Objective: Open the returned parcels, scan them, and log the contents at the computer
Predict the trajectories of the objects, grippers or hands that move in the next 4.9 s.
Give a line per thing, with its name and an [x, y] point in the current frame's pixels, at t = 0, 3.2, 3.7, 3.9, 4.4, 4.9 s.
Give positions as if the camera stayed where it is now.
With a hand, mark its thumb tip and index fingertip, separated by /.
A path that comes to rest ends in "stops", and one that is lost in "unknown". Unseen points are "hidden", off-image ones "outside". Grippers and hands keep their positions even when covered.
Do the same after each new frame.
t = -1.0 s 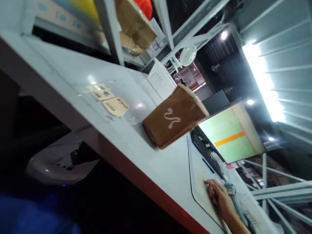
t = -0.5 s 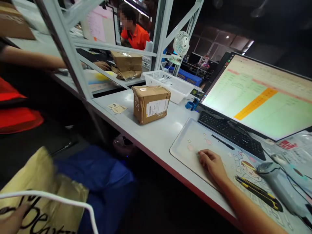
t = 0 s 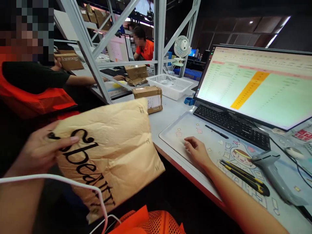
brown cardboard box: [150, 99] [150, 99] [146, 101] [156, 103] [178, 110] [215, 129]
yellow padded mailer: [110, 156] hidden [180, 193] stops
grey barcode scanner: [275, 174] [275, 174] [275, 174] [275, 174] [272, 165] [282, 167]
right hand: [185, 142]/[184, 141] outside outside outside [272, 171]/[276, 168] [268, 170]/[273, 175]

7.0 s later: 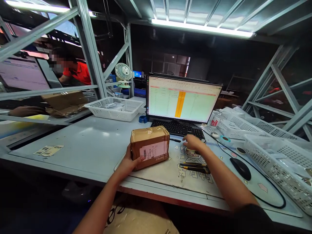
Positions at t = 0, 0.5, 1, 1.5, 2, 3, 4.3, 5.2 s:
brown cardboard box: [150, 147] [151, 155] [150, 155] [152, 154] [142, 148] [138, 154] [149, 165] [150, 159]
yellow and black utility knife: [195, 168] [185, 145] [182, 145] [182, 158] [190, 143] [172, 148] [187, 154] [195, 158]
left hand: [144, 155]/[136, 142] [140, 168]/[143, 154] [140, 169]/[143, 155] [144, 167]/[144, 153] [145, 159]/[141, 134] [145, 163]/[136, 137] [146, 160]/[140, 141] [161, 165]/[152, 157]
right hand: [182, 145]/[184, 142] [181, 148]/[179, 144] [177, 145]/[174, 141] [177, 157]/[173, 150] [185, 148]/[186, 141] [171, 154]/[167, 145] [184, 153]/[182, 149] [153, 128]/[157, 131]

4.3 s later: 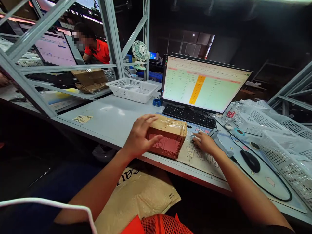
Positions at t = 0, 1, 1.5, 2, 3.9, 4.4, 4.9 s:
yellow and black utility knife: [196, 138] [203, 145] stops
left hand: [162, 134]/[157, 118] [174, 141]/[166, 133] [176, 121]/[169, 123] [160, 140]/[171, 136] unknown
right hand: [194, 137]/[192, 133] [168, 109]/[171, 113] [165, 116]/[170, 121] [163, 114]/[169, 117] unknown

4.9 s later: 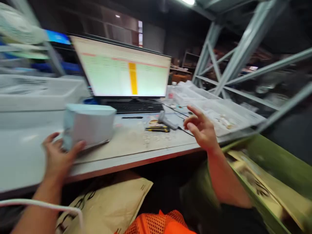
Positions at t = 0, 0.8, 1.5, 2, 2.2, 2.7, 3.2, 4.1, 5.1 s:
grey barcode scanner: [167, 121] [159, 125] [162, 118] [165, 119] [171, 121] stops
light blue product box: hidden [117, 131] [122, 131] [109, 132] [108, 133] [110, 133] [109, 134] [104, 135] [105, 136]
right hand: [189, 128]/[188, 113] [159, 132]/[162, 130] [161, 123]/[163, 120] [161, 107]/[161, 104] [149, 112]/[150, 107] [147, 113]/[148, 109] [169, 107]/[169, 104] [185, 123]/[185, 120] [186, 123]/[185, 121]

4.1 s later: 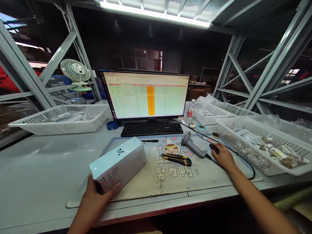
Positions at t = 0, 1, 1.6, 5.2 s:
left hand: [118, 178]/[103, 172] [118, 179]/[103, 172] [119, 179]/[104, 171] [168, 203]/[161, 180]

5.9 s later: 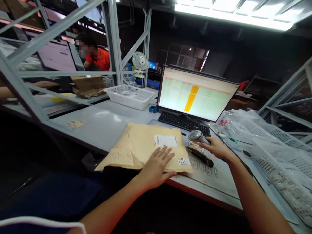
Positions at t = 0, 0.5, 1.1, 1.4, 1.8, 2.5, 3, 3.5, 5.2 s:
yellow padded mailer: [145, 150] [146, 150] [146, 148] [146, 149] [142, 140] [166, 133] [161, 136] [155, 136] [117, 149]
grey barcode scanner: [199, 138] [219, 149] [220, 155] stops
yellow and black utility knife: [201, 156] [201, 156] [201, 156] [201, 156] [199, 156] [210, 106] [177, 113] [205, 123] [218, 191]
left hand: [175, 172]/[174, 153] [155, 174]/[159, 150] [156, 170]/[158, 149] [148, 168]/[157, 151] [137, 140]/[142, 140] [149, 111]/[142, 114] [151, 110]/[143, 114] [141, 112]/[136, 113] [107, 86]/[101, 89]
right hand: [200, 143]/[201, 145] [216, 137]/[217, 138] [196, 134]/[199, 131] unknown

